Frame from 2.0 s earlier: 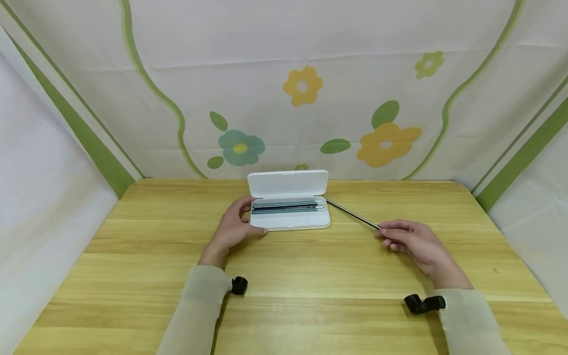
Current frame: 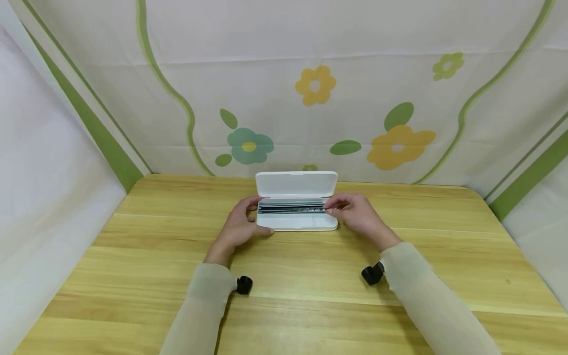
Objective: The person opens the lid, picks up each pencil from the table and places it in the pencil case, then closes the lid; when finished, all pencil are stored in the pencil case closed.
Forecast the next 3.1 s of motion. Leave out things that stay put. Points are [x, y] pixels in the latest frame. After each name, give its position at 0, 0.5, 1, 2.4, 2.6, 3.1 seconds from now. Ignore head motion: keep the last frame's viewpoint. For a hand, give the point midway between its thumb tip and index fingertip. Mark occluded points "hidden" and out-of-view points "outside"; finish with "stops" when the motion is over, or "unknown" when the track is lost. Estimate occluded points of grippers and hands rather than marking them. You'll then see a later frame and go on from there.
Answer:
right hand: [328, 211] [325, 211] [324, 211] [339, 183] [340, 187] [335, 199]

